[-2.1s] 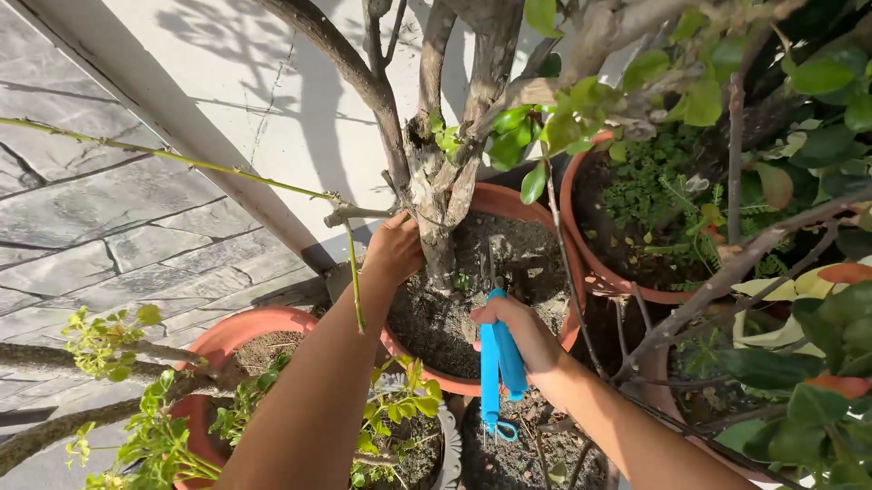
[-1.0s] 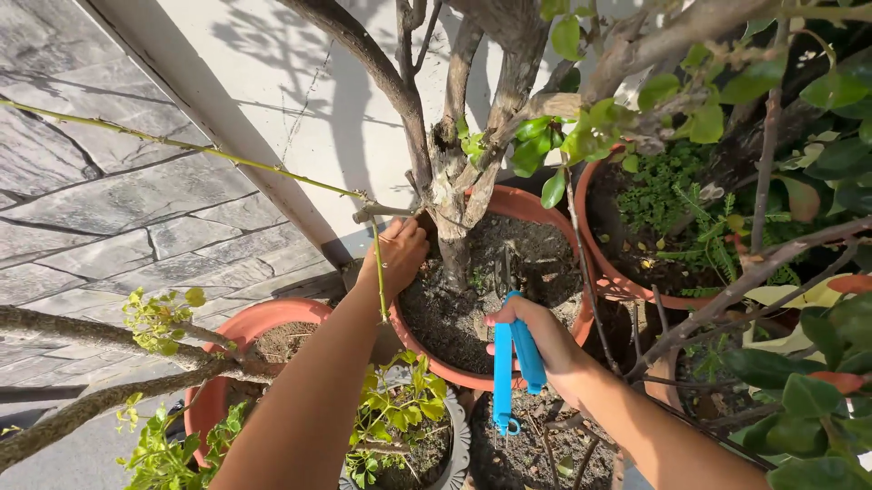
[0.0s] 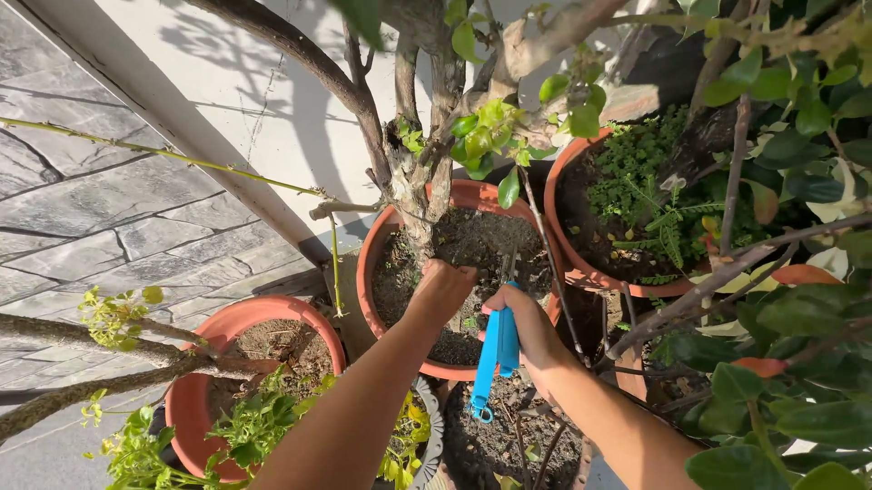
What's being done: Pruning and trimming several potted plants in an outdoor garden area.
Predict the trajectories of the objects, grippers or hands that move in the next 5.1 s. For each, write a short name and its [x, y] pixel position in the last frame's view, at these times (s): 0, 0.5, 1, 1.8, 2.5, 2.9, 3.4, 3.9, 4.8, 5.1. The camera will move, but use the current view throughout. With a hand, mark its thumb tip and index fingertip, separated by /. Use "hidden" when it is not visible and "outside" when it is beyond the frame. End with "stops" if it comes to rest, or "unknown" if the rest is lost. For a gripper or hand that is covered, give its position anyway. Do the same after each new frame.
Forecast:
blue-handled pruning shears: [501, 327] [522, 338] [509, 356] outside outside [488, 479] [468, 444] [432, 451] [495, 390] [488, 416]
gray pot with leafy plant: [402, 438] [402, 438] [402, 438] [402, 438] [402, 438] [391, 400] [390, 410] [337, 430] [463, 309] [468, 307]
left hand: [451, 287]/[455, 270] [475, 308]/[468, 301] [461, 310]/[462, 297] outside outside [351, 402]/[327, 395] [355, 396]/[359, 386] [292, 409]/[276, 368] [414, 298]/[390, 276] [415, 299]/[394, 282]
right hand: [497, 296]/[487, 310] [516, 308]/[510, 315] [496, 324]/[488, 338] outside outside [454, 441]/[465, 450] [448, 420]/[454, 434] [422, 404]/[422, 407] [485, 348]/[491, 353] [474, 364]/[471, 354]

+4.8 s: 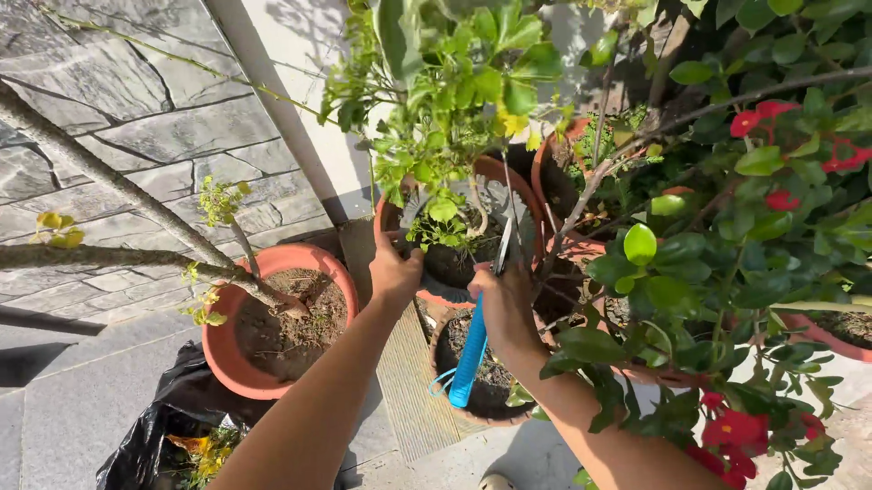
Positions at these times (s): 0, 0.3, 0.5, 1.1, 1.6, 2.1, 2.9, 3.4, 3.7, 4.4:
blue-handled pruning shears: [482, 316] [476, 335] [472, 338] [467, 466] outside outside outside outside outside outside
left hand: [418, 251]/[398, 234] [419, 249]/[401, 237] [419, 249]/[398, 238] [412, 357]/[421, 348] outside [834, 445]/[808, 413] [787, 109]/[706, 27] [629, 273]/[608, 258] [712, 250]/[700, 251] outside
right hand: [476, 280]/[480, 288] [466, 291]/[464, 288] [469, 293]/[455, 291] [450, 413]/[433, 404] outside outside outside outside outside outside

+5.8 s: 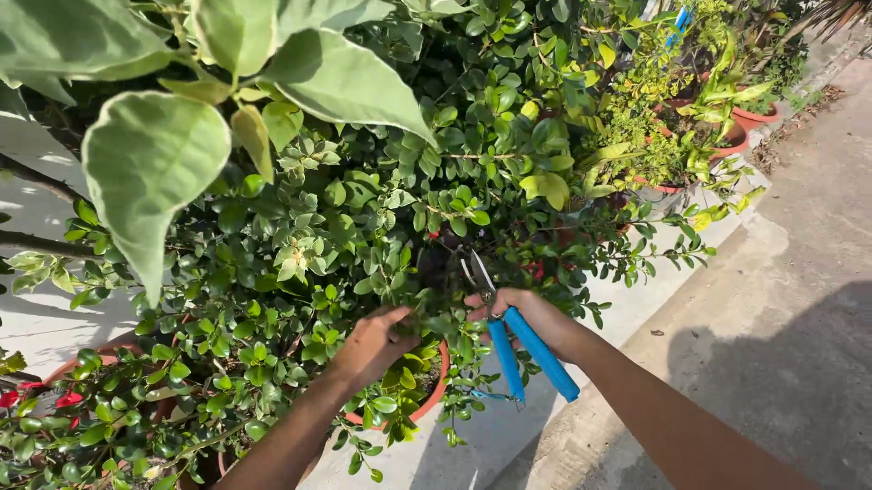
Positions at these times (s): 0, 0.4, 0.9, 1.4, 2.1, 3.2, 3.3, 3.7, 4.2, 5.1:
blue-handled pruning shears: [510, 331] [514, 370] [475, 447] [485, 469] [476, 424] [486, 386] [485, 388] [487, 384] [487, 382] [491, 377]
left hand: [415, 340]/[417, 307] [365, 361]/[352, 335] [344, 446]/[322, 450] [397, 412]/[395, 394] [423, 438]/[424, 417] [413, 356]/[407, 354] [411, 355]/[408, 350] [412, 359]/[407, 348] [410, 365]/[406, 358] [431, 349]/[420, 337]
right hand: [495, 307]/[467, 304] [500, 341]/[478, 341] [462, 413]/[448, 411] [463, 451]/[466, 455] [454, 420]/[461, 398] [470, 383]/[478, 377] [468, 383]/[476, 376] [467, 373]/[480, 373] [466, 374]/[479, 369] [469, 373]/[473, 354]

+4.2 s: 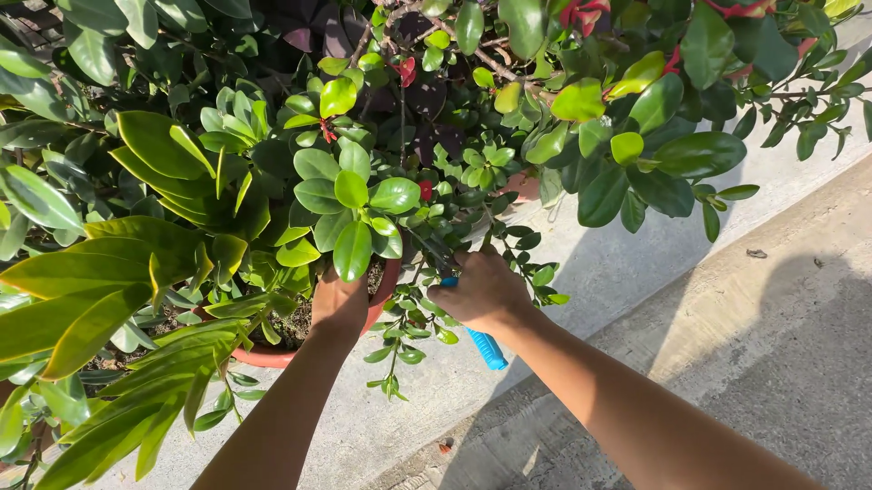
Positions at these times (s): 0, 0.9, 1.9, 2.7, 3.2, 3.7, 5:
blue-handled pruning shears: [466, 306] [474, 300] [460, 325] [471, 327] [475, 327] [482, 322] [482, 323]
left hand: [360, 262]/[360, 251] [393, 243]/[381, 222] [376, 290]/[382, 248] [348, 247]/[369, 243] [367, 249]/[373, 247] [357, 256]/[352, 242] [375, 280]/[386, 271]
right hand: [432, 290]/[458, 284] [435, 290]/[452, 259] [425, 332]/[435, 269] [434, 336]/[446, 271] [440, 330]/[451, 272] [444, 329]/[457, 266] [447, 327]/[457, 270]

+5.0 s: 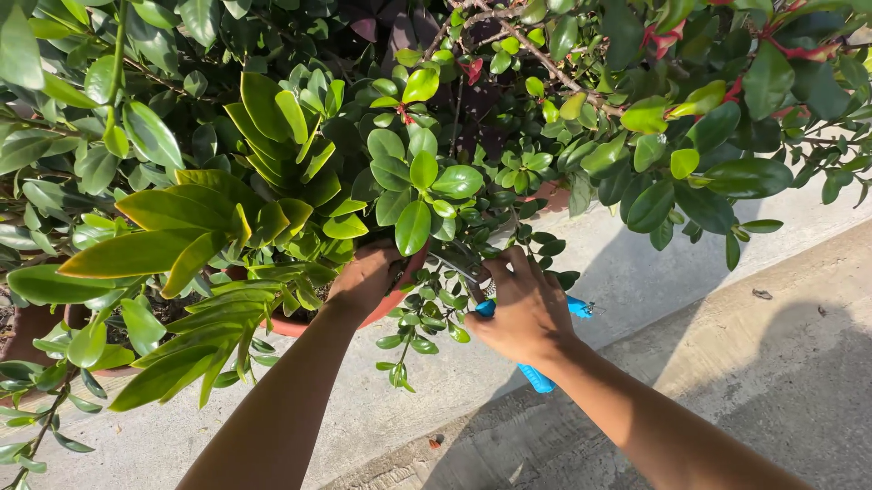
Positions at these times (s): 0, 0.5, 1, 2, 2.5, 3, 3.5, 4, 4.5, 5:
blue-handled pruning shears: [504, 316] [490, 320] [488, 320] [478, 337] [497, 327] [515, 322] [514, 323] [517, 320] [519, 317] [508, 318]
left hand: [400, 264]/[412, 258] [378, 259]/[389, 242] [404, 226]/[412, 226] [355, 276]/[340, 274] [391, 276]/[386, 282] [399, 252]/[381, 239] [376, 273]/[371, 264] [388, 261]/[378, 240] [378, 222]/[373, 213] [358, 296]/[354, 262]
right hand: [470, 316]/[485, 263] [456, 323]/[474, 267] [454, 317]/[468, 269] [444, 337]/[458, 280] [464, 328]/[479, 275] [477, 323]/[495, 269] [479, 325]/[494, 276] [481, 323]/[497, 285] [481, 319]/[499, 276] [474, 326]/[486, 276]

